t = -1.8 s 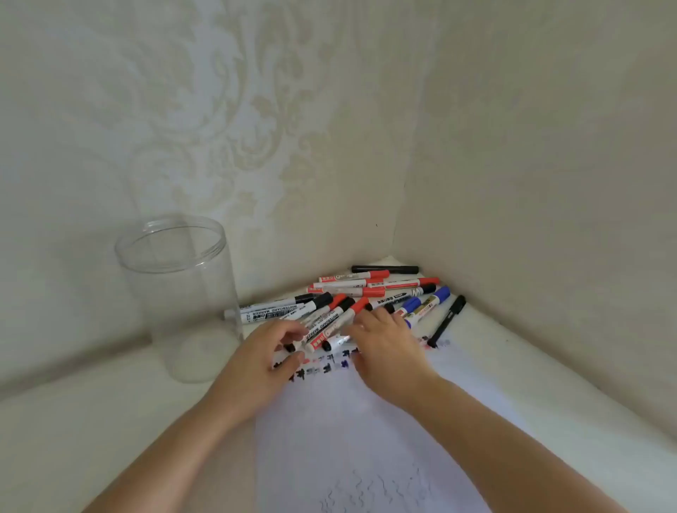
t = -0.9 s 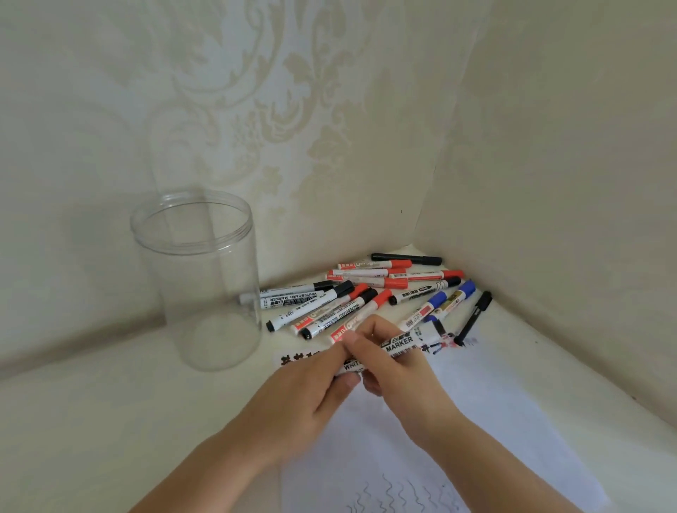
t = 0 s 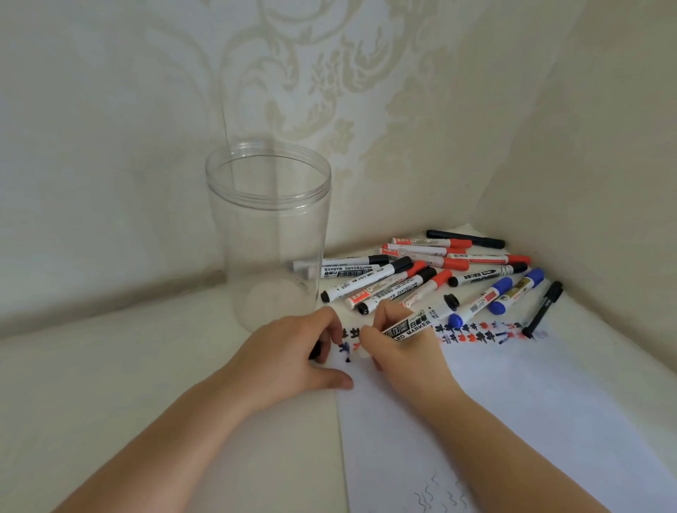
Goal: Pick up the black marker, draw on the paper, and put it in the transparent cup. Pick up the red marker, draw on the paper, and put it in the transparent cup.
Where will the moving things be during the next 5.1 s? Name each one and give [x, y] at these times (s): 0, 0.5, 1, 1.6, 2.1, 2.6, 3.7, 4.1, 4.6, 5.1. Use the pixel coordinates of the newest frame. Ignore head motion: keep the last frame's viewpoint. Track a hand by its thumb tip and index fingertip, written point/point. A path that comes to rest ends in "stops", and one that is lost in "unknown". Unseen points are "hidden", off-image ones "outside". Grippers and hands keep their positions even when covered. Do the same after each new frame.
black-capped whiteboard marker: [408, 326] [405, 328] [405, 325] [411, 331] [395, 327] [397, 318] [291, 275] [281, 270] stops
red-capped whiteboard marker: [425, 290] [425, 290] [425, 290] [425, 290] [425, 290] [425, 290] [422, 289] [384, 294] [416, 321] [420, 325]
left hand: [356, 382]/[340, 341] [355, 384]/[339, 344] [355, 383]/[341, 343] [341, 349]/[351, 322] [350, 346]/[362, 314] [366, 338]/[355, 336] [300, 154]/[299, 179] [374, 306]/[396, 284] [386, 337]/[404, 336] [400, 345]/[408, 331]
right hand: [365, 339]/[383, 346] [357, 342]/[378, 350] [360, 338]/[382, 347] [363, 327]/[377, 337] [347, 336]/[359, 328] [390, 302]/[369, 318] [381, 349]/[368, 319] [390, 292]/[382, 279] [373, 310]/[384, 325] [387, 303]/[396, 329]

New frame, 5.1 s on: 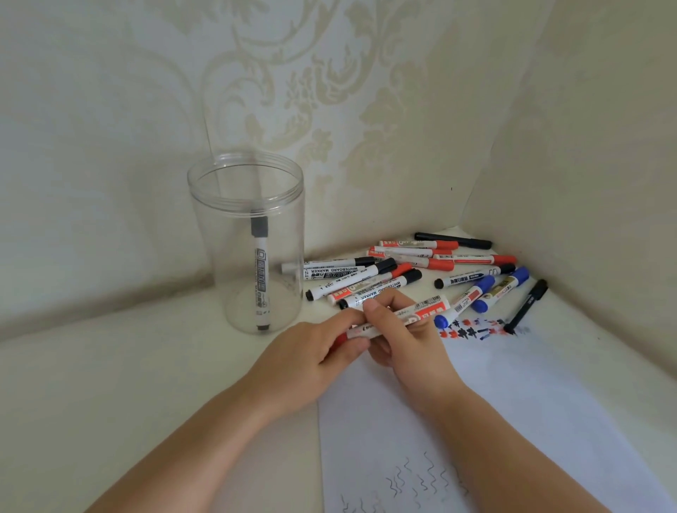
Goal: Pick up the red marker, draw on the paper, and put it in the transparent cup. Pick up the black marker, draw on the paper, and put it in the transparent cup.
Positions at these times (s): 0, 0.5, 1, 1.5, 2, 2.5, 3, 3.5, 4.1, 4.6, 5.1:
red-capped whiteboard marker: [394, 320] [397, 325] [391, 329] [391, 329] [421, 316] [407, 318] [388, 323] [379, 312] [231, 139] [277, 282] [254, 270]
left hand: [374, 340]/[382, 326] [314, 334]/[318, 326] [324, 342]/[321, 333] [322, 344]/[321, 334] [330, 342]/[334, 324] [337, 331]/[351, 314] [357, 338]/[348, 339] [353, 320]/[345, 305] [217, 91]/[235, 82] [259, 172]/[276, 180] [371, 316]/[372, 275]
right hand: [361, 299]/[370, 324] [352, 327]/[365, 331] [348, 335]/[370, 344] [348, 335]/[367, 345] [372, 302]/[385, 315] [381, 296]/[376, 320] [357, 305]/[382, 327] [356, 292]/[364, 311] [342, 356]/[341, 315] [366, 356]/[345, 320] [391, 262]/[391, 252]

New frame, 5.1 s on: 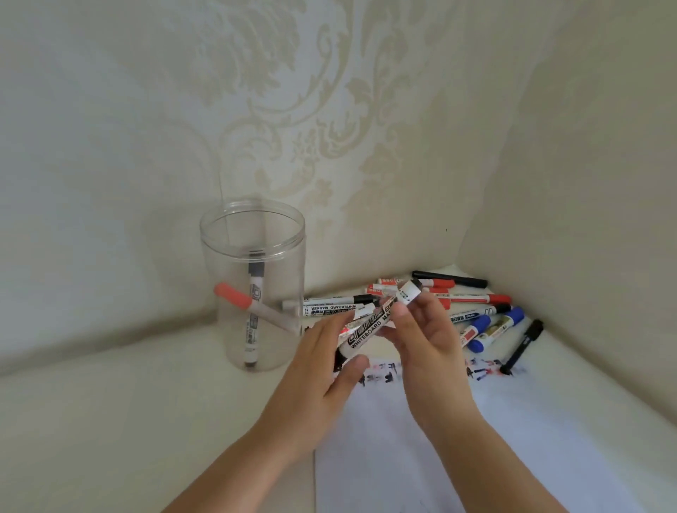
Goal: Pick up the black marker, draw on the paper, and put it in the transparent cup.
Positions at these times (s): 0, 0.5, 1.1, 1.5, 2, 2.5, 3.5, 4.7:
black-capped whiteboard marker: [376, 323] [390, 355] [414, 345] [406, 359] [396, 361] [397, 363] [388, 353] [227, 201]
left hand: [368, 356]/[369, 317] [369, 377]/[371, 385] [349, 367]/[345, 337] [326, 363]/[338, 354] [325, 370]/[340, 355] [319, 371]/[349, 351] [348, 370]/[353, 354] [222, 177]/[240, 172]
right hand: [387, 304]/[387, 295] [359, 346]/[372, 359] [387, 332]/[379, 345] [362, 367]/[378, 378] [356, 373]/[375, 380] [359, 371]/[378, 380] [356, 342]/[357, 355] [370, 327]/[360, 341]

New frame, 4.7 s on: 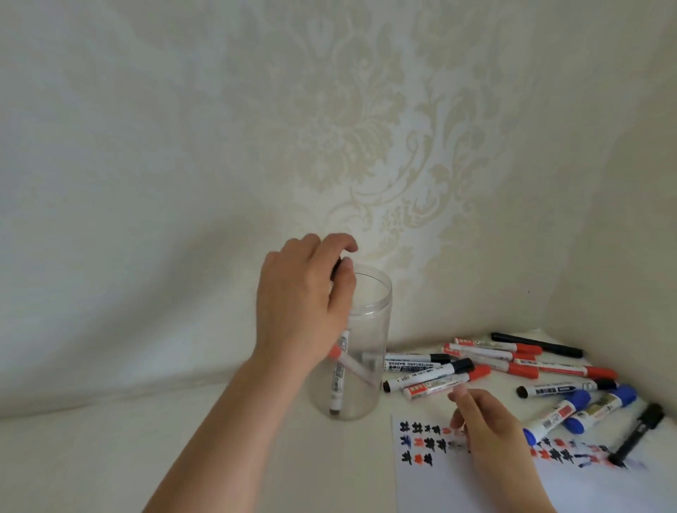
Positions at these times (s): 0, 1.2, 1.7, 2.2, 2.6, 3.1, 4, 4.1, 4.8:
black-capped whiteboard marker: [337, 270] [374, 359] stops
black-capped whiteboard marker: [428, 374] [455, 378] [486, 417] [502, 422] [510, 414] [511, 424] [498, 427] [501, 426] [496, 420]
left hand: [337, 253]/[348, 247] [449, 398]/[449, 362] [488, 439]/[498, 398] [467, 439]/[468, 430] [443, 405]/[440, 404] [422, 398]/[424, 401] [427, 403]/[427, 404] [428, 405]/[428, 404] [434, 426]/[445, 414]
right hand: [451, 388]/[440, 402] [467, 406]/[463, 397] [460, 411]/[458, 392] [453, 403]/[469, 427] [468, 395]/[461, 409] [461, 421]/[474, 439] [453, 426]/[464, 443] [455, 424]/[465, 441] [464, 396]/[474, 419]

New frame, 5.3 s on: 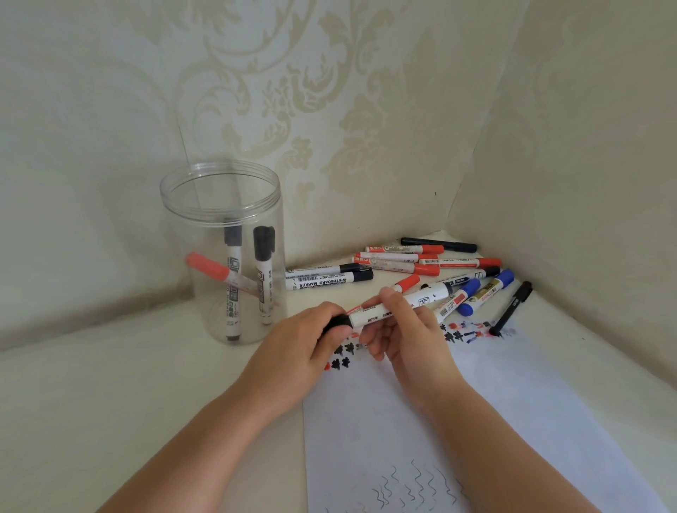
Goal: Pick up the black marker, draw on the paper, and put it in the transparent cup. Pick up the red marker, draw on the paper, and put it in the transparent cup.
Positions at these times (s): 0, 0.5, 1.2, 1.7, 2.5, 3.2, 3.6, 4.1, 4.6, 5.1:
black-capped whiteboard marker: [389, 307] [347, 285] [239, 251] [247, 275] stops
red-capped whiteboard marker: [394, 290] [394, 290] [394, 290] [383, 292] [392, 306] [396, 306] [414, 308] [411, 319] [409, 319] [421, 314]
left hand: [350, 323]/[351, 324] [333, 287]/[328, 277] [222, 167]/[240, 179] [367, 300]/[369, 279] [376, 324]/[373, 287] [375, 330]/[364, 323] [340, 316]/[341, 304] [333, 319]/[338, 304] [337, 324]/[341, 309] [318, 330]/[342, 301]
right hand: [380, 289]/[358, 310] [391, 282]/[362, 309] [365, 297]/[356, 305] [404, 290]/[391, 281] [363, 301]/[367, 311] [359, 303]/[367, 321] [364, 306]/[386, 318] [365, 330]/[385, 338] [364, 333]/[380, 340] [372, 317]/[386, 324]

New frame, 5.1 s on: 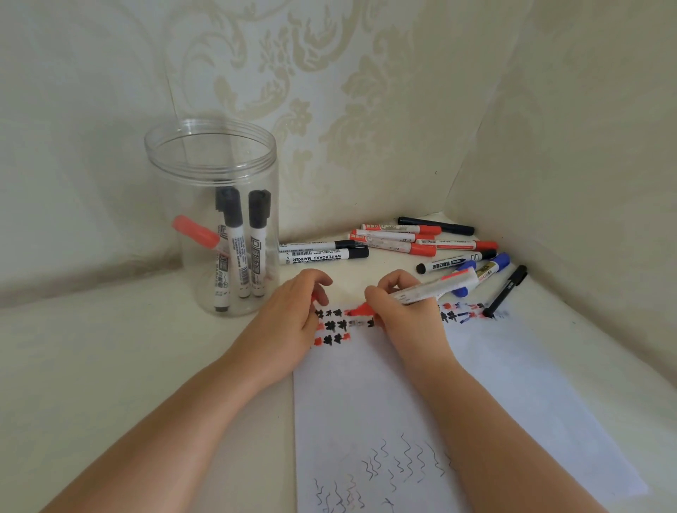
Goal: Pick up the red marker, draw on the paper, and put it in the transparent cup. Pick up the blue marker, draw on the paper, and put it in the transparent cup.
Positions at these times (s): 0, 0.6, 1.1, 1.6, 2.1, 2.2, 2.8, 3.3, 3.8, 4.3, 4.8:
red-capped whiteboard marker: [415, 293] [390, 298] [401, 300] [317, 210] [197, 108] [220, 129] [221, 223] stops
blue-capped whiteboard marker: [463, 270] [463, 270] [463, 270] [463, 270] [463, 270] [463, 270] [463, 270] [445, 289] [440, 278] [423, 291] [413, 292]
left hand: [308, 305]/[335, 276] [335, 316]/[359, 272] [356, 314]/[340, 317] [273, 210]/[268, 184] [174, 75]/[201, 46] [207, 105]/[236, 107] [345, 302]/[363, 290] [345, 300]/[366, 303] [390, 295]/[396, 296] [400, 309]/[385, 298] [327, 304]/[344, 290]
right hand: [364, 292]/[379, 300] [339, 298]/[358, 304] [380, 285]/[382, 310] [394, 257]/[374, 284] [368, 269]/[352, 295] [368, 267]/[353, 294] [376, 267]/[373, 276] [442, 302]/[413, 278] [392, 280]/[404, 279] [383, 285]/[385, 291] [360, 300]/[380, 313]

